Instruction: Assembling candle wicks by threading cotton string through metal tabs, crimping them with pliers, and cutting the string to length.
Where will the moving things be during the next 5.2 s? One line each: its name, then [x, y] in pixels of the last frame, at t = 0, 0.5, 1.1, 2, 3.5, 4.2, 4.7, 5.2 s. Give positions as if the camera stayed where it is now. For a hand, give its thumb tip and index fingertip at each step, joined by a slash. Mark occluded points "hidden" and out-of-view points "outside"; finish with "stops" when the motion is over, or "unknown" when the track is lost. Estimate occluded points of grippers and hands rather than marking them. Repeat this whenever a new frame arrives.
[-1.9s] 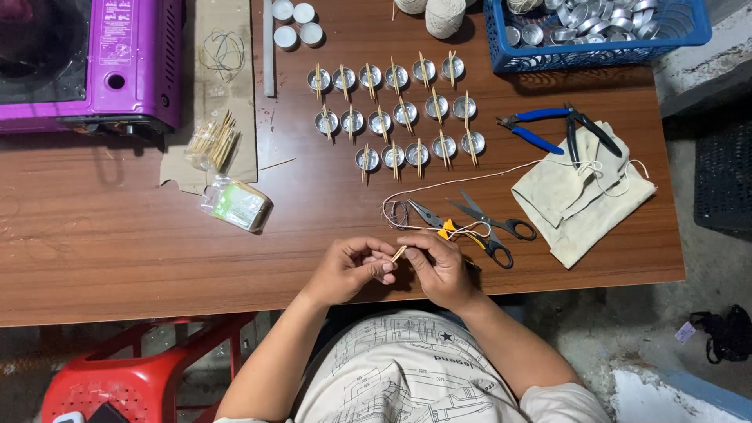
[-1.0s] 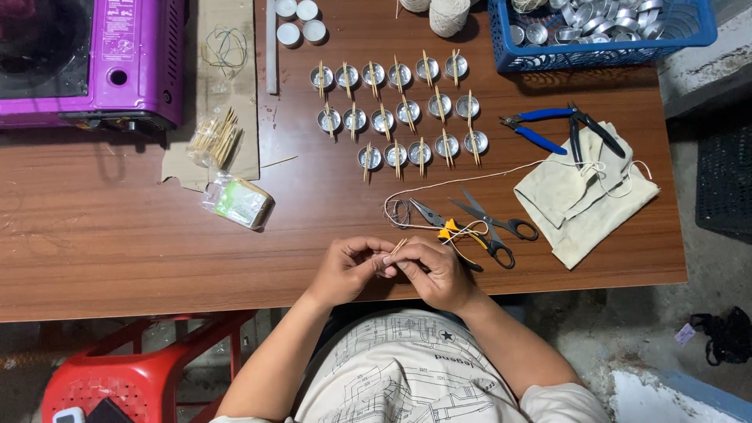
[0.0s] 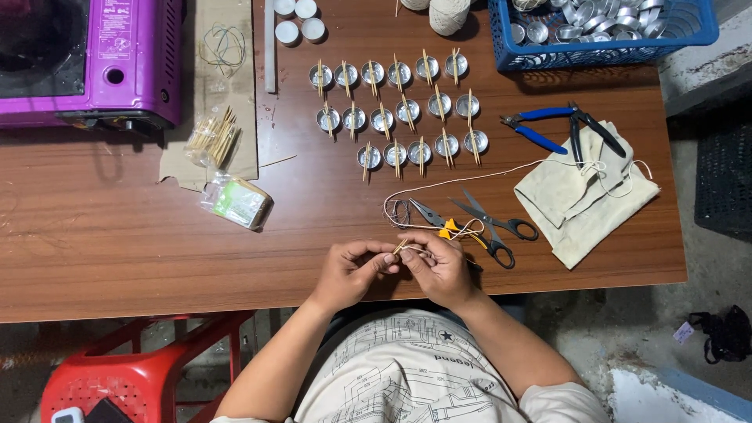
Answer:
right hand: [404, 250]/[398, 237] [402, 247]/[403, 253] [406, 250]/[409, 242] [404, 251]/[405, 252] [404, 248]/[398, 244] [406, 248]/[397, 243] [510, 246]/[503, 225] [512, 248]/[509, 219]

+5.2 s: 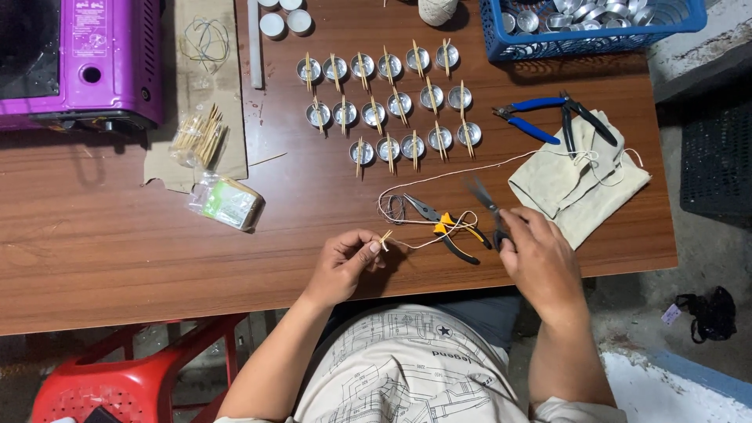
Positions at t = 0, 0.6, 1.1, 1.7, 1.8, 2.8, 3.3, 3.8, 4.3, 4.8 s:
pair of wooden toothpicks: [384, 239] [377, 238] [373, 235] [377, 238] [377, 238] [375, 236] [376, 238] [379, 241] [392, 247] [393, 252]
black-handled scissors: [496, 215] [425, 282] [425, 283] [418, 282] [417, 282] [509, 207] [506, 212] [501, 212] stops
left hand: [379, 243]/[384, 249] [377, 238]/[382, 243] [371, 236]/[378, 239] [376, 239]/[381, 244] [376, 238]/[380, 244] [372, 240]/[376, 241] [377, 242]/[380, 243] [381, 245]/[382, 243] [387, 250]/[386, 246] [395, 253]/[395, 250]
right hand: [507, 242]/[503, 213] [438, 314]/[414, 283] [440, 317]/[412, 290] [429, 312]/[405, 290] [426, 310]/[404, 289] [514, 235]/[515, 221] [515, 236]/[512, 224] [506, 232]/[506, 215] [402, 256]/[401, 235] [399, 247]/[396, 248]

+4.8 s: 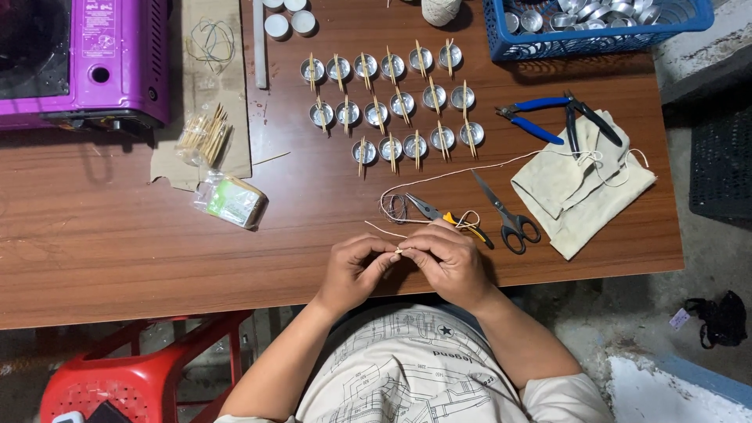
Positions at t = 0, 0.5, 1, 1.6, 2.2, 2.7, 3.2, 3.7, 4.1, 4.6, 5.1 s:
pair of wooden toothpicks: [397, 251] [371, 231] [359, 229] [360, 231] [361, 232] [364, 235] [406, 199] [410, 192] [413, 186] [420, 200] [425, 199]
long white cotton string: [436, 177] [436, 177] [436, 177] [397, 205] [444, 189] [488, 194] [461, 229] [449, 211] [435, 206] [439, 186] [480, 200]
tangle of thin wire: [397, 207] [397, 207] [396, 212] [403, 220] [452, 210] [503, 182] [456, 215] [450, 211] hidden hidden hidden
left hand: [398, 253]/[399, 250] [365, 235]/[367, 233] [354, 234]/[355, 232] [360, 235]/[358, 233] [356, 236]/[357, 235] [359, 239]/[359, 238] [411, 204]/[408, 211] [413, 202]/[412, 203] [410, 193]/[410, 190] [417, 205]/[418, 201] [421, 208]/[421, 207]
right hand: [402, 247]/[399, 248] [411, 203]/[409, 195] [401, 200]/[403, 202] [407, 209]/[412, 210] [466, 209]/[460, 206] [524, 186]/[512, 181] [475, 204]/[465, 203] [466, 190]/[457, 187] [449, 174]/[444, 172] [453, 179]/[448, 175] [433, 196]/[432, 193]

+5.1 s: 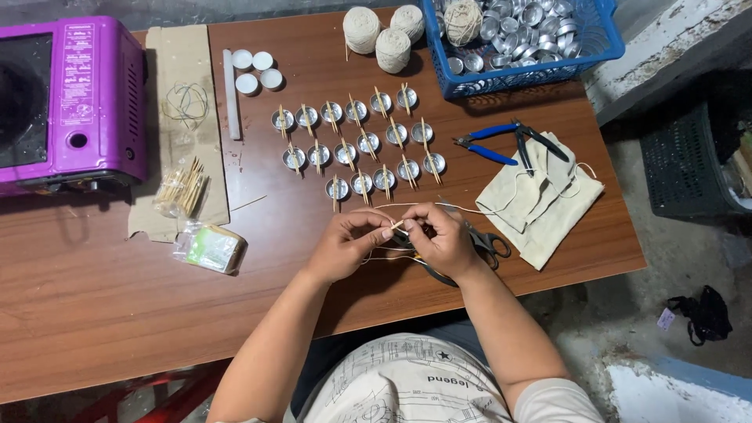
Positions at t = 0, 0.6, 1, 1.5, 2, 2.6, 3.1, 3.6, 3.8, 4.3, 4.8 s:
pair of wooden toothpicks: [396, 226] [393, 226] [385, 217] [391, 224] [386, 211] [399, 215] [401, 214] [398, 210] [399, 209] [393, 206] [392, 207]
left hand: [393, 233]/[394, 233] [390, 233]/[392, 233] [392, 230]/[393, 231] [390, 231]/[390, 233] [386, 218]/[387, 216] [390, 223]/[392, 220] [392, 224]/[395, 220] [389, 222]/[390, 217] [392, 222]/[392, 216] [390, 216]/[389, 210] [386, 216]/[385, 207]

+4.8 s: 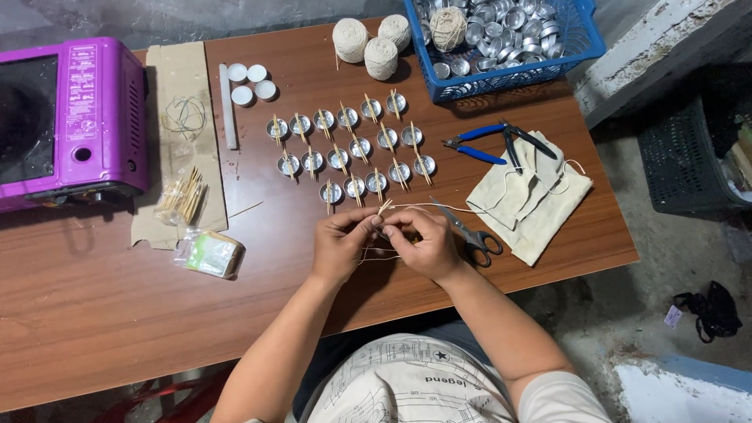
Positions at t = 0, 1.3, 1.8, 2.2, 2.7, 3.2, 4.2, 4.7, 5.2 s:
right hand: [385, 226]/[384, 223] [389, 225]/[387, 225] [394, 222]/[390, 219] [389, 228]/[391, 225] [388, 226]/[390, 225] [389, 224]/[389, 225] [384, 227]/[382, 216] [380, 229]/[377, 207] [380, 227]/[381, 218]

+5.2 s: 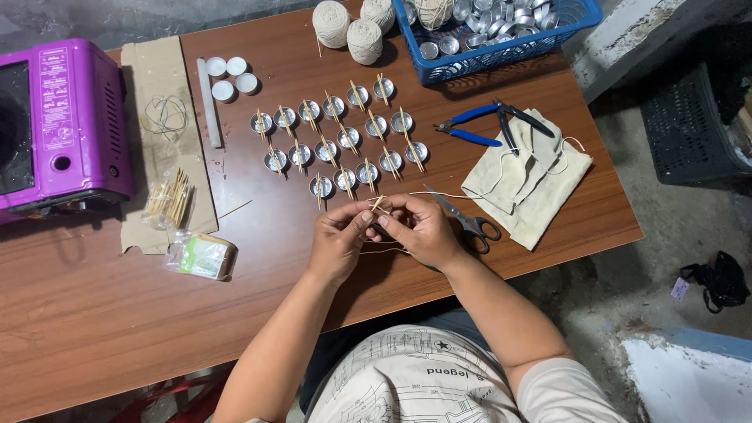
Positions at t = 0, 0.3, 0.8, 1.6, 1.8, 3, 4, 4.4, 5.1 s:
left hand: [373, 211]/[374, 201] [375, 212]/[376, 202] [373, 213]/[377, 206] [376, 219]/[379, 213] [376, 218]/[379, 212] [373, 212]/[375, 205] [381, 217]/[381, 209] [387, 219]/[385, 214] [376, 211]/[379, 211]
right hand: [372, 219]/[372, 210] [379, 215]/[376, 210] [383, 211]/[381, 211] [385, 207]/[386, 207] [386, 210]/[386, 209] [379, 217]/[378, 212] [385, 215]/[388, 218] [388, 216]/[392, 219] [383, 214]/[386, 207]

